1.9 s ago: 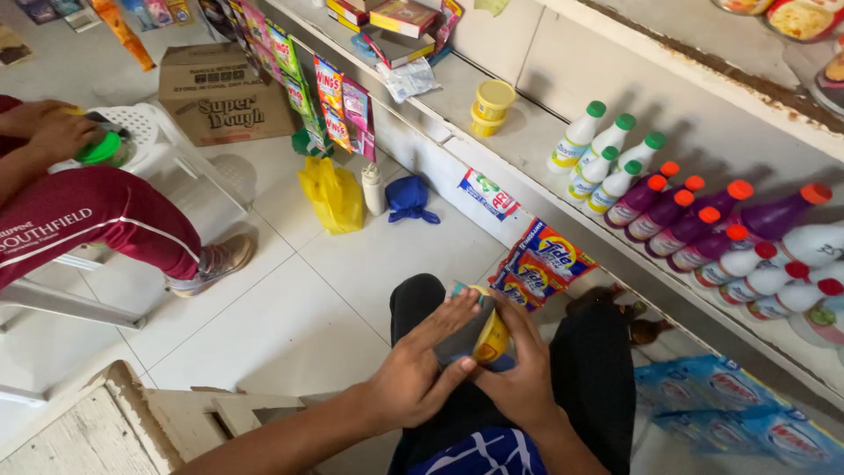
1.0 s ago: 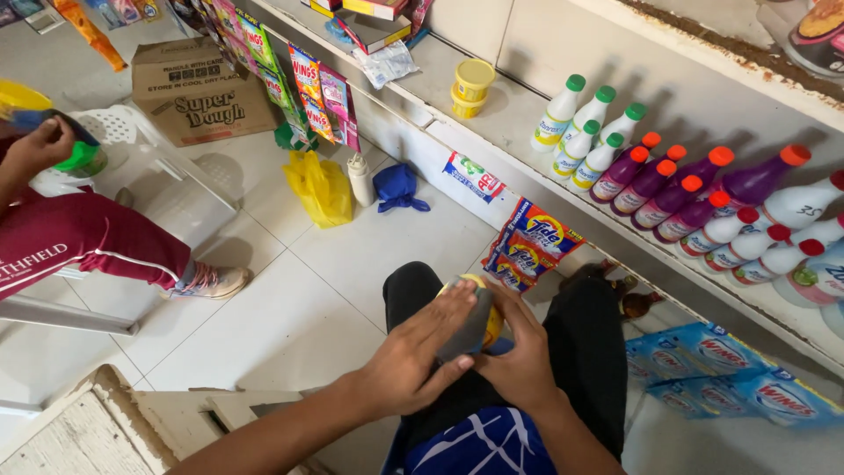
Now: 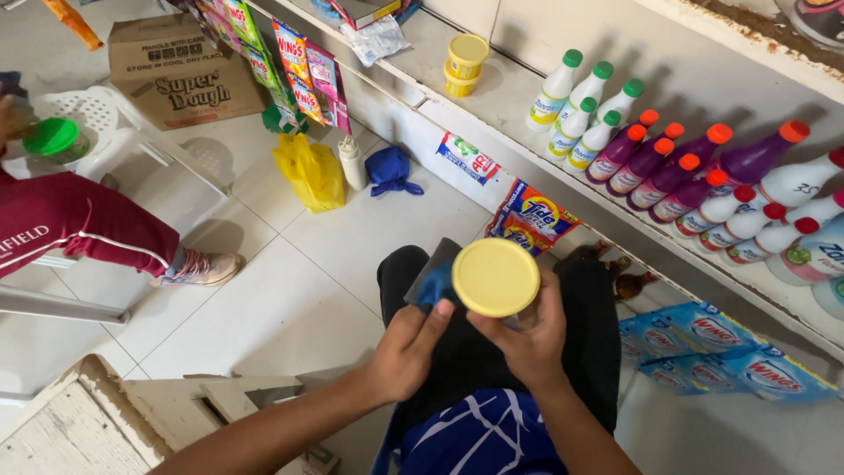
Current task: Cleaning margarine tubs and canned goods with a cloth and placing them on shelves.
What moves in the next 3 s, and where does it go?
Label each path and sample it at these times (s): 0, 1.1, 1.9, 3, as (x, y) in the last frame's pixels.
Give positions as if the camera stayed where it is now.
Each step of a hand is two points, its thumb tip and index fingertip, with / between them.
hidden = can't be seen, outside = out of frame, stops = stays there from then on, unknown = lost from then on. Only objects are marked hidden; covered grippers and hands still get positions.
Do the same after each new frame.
yellow margarine tub: (496, 280) (493, 261) (495, 263) outside
right hand: (475, 320)/(514, 268) (472, 294)/(503, 236) (486, 310)/(529, 240) (843, 250)/outside

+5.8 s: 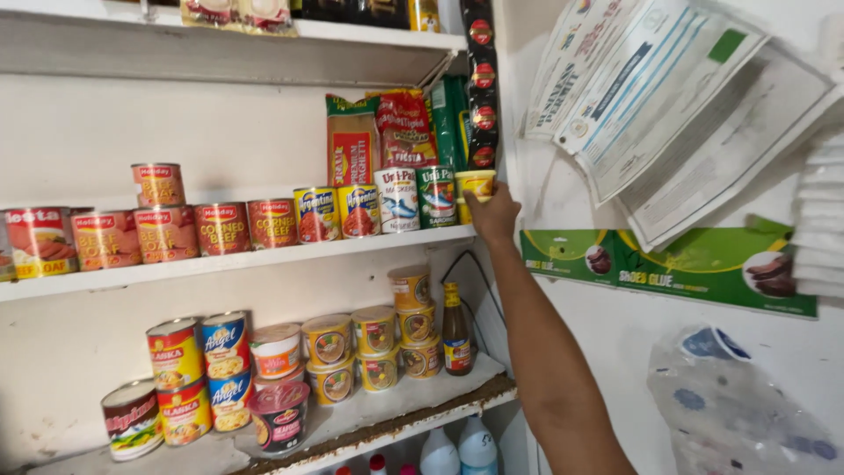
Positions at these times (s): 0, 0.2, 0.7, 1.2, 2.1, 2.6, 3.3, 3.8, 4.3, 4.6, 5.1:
right hand: (466, 194)/(490, 186) (464, 196)/(495, 179) outside/(296, 456) outside outside outside outside outside outside outside outside

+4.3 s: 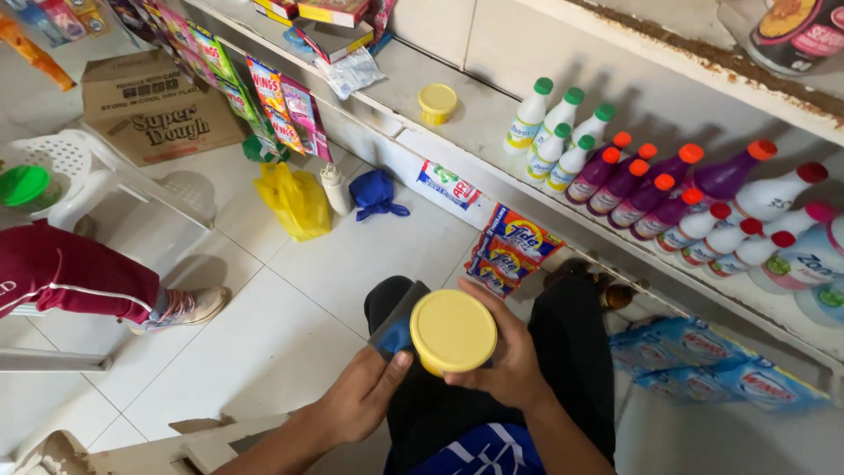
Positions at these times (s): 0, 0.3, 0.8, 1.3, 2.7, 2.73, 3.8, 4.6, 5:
yellow margarine tub: (452, 332) (495, 324) (524, 315) (503, 313) (470, 325) (468, 330) (477, 309) (467, 318) (461, 322)
blue and gray cloth: (398, 326) (400, 332) (406, 347) (408, 335) (412, 337) (411, 335) (414, 330) stops
left hand: (405, 358)/(401, 379) (407, 362)/(403, 383) (414, 374)/(410, 393) (413, 364)/(413, 384) (411, 369)/(421, 362) (412, 368)/(416, 382) (412, 363)/(420, 373) (413, 362)/(419, 370) (411, 361)/(415, 377)
right hand: (442, 381)/(464, 285) (454, 383)/(464, 288) (472, 388)/(477, 290) (462, 384)/(474, 289) (464, 380)/(492, 285) (465, 384)/(491, 287) (460, 356)/(494, 272) (458, 360)/(492, 274) (457, 364)/(485, 277)

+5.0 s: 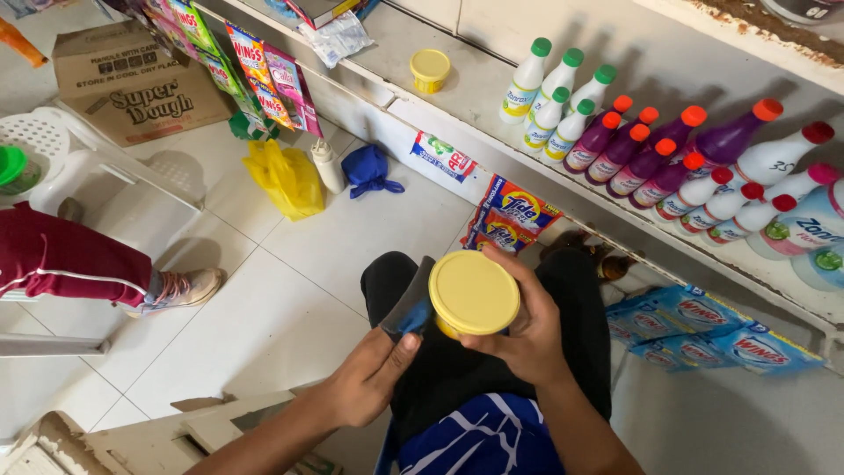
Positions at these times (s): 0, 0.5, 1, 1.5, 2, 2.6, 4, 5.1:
left hand: (413, 340)/(416, 356) (418, 344)/(434, 324) (414, 335)/(422, 355) (415, 336)/(422, 356) (415, 334)/(420, 359) (413, 326)/(424, 348) (411, 333)/(422, 353) (422, 343)/(427, 362)

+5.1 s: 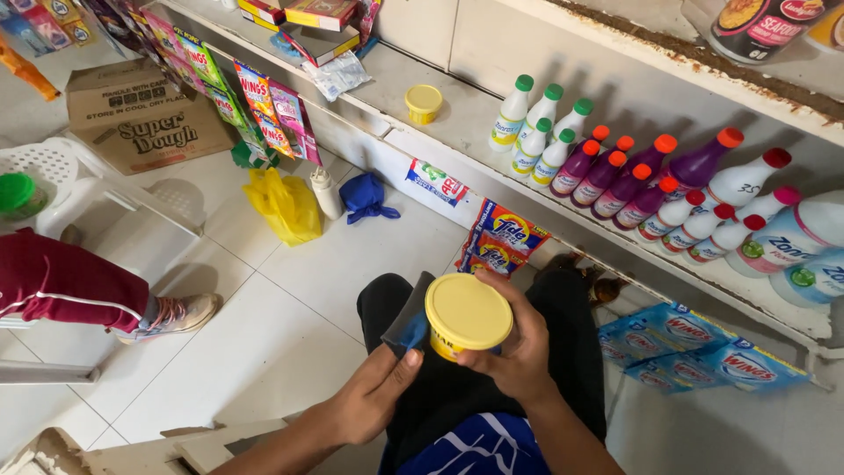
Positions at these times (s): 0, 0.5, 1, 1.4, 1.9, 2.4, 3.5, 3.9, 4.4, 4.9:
yellow margarine tub: (468, 315) (468, 312) (459, 311) (444, 318) (442, 317) (447, 314) (460, 313) (445, 314) (417, 234) (361, 250)
blue and gray cloth: (409, 319) (411, 320) (406, 322) (393, 314) (392, 316) (398, 312) (411, 325) (399, 311) (364, 247) (285, 286)
left hand: (413, 356)/(418, 375) (419, 355)/(422, 370) (433, 372)/(434, 356) (440, 381)/(440, 333) (430, 383)/(430, 342) (428, 379)/(426, 320) (434, 397)/(429, 312) (407, 357)/(411, 342) (398, 306)/(365, 292) (348, 313)/(353, 285)
right hand: (452, 358)/(480, 276) (452, 357)/(481, 277) (442, 360)/(471, 275) (426, 371)/(459, 283) (428, 372)/(460, 281) (430, 360)/(464, 274) (441, 359)/(465, 287) (428, 353)/(452, 286) (402, 279)/(431, 198) (363, 310)/(391, 181)

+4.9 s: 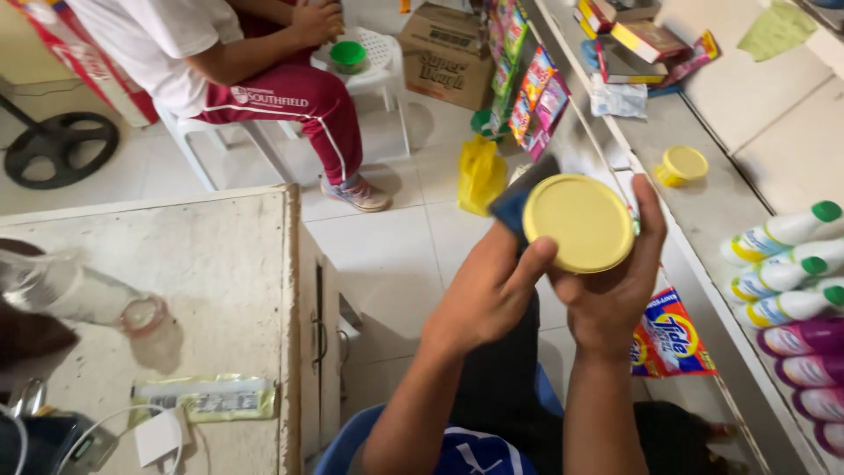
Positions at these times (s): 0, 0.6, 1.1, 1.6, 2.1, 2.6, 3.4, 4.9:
yellow margarine tub: (578, 224) (556, 277) (552, 293) (563, 314) (584, 311) (581, 320) (572, 338) (627, 314)
blue and gray cloth: (518, 201) (495, 268) (497, 269) (509, 287) (520, 286) (531, 289) (531, 289) (568, 304)
left hand: (553, 251)/(558, 241) (530, 316)/(524, 281) (545, 357)/(537, 290) (551, 360)/(542, 307) (537, 314)/(543, 322) (582, 382)/(578, 315) (569, 394)/(567, 314) (563, 347)/(582, 306)
right hand: (541, 269)/(648, 191) (527, 316)/(589, 245) (541, 332)/(591, 264) (555, 349)/(601, 288) (581, 342)/(621, 287) (585, 353)/(618, 292) (544, 386)/(604, 298) (597, 342)/(663, 295)

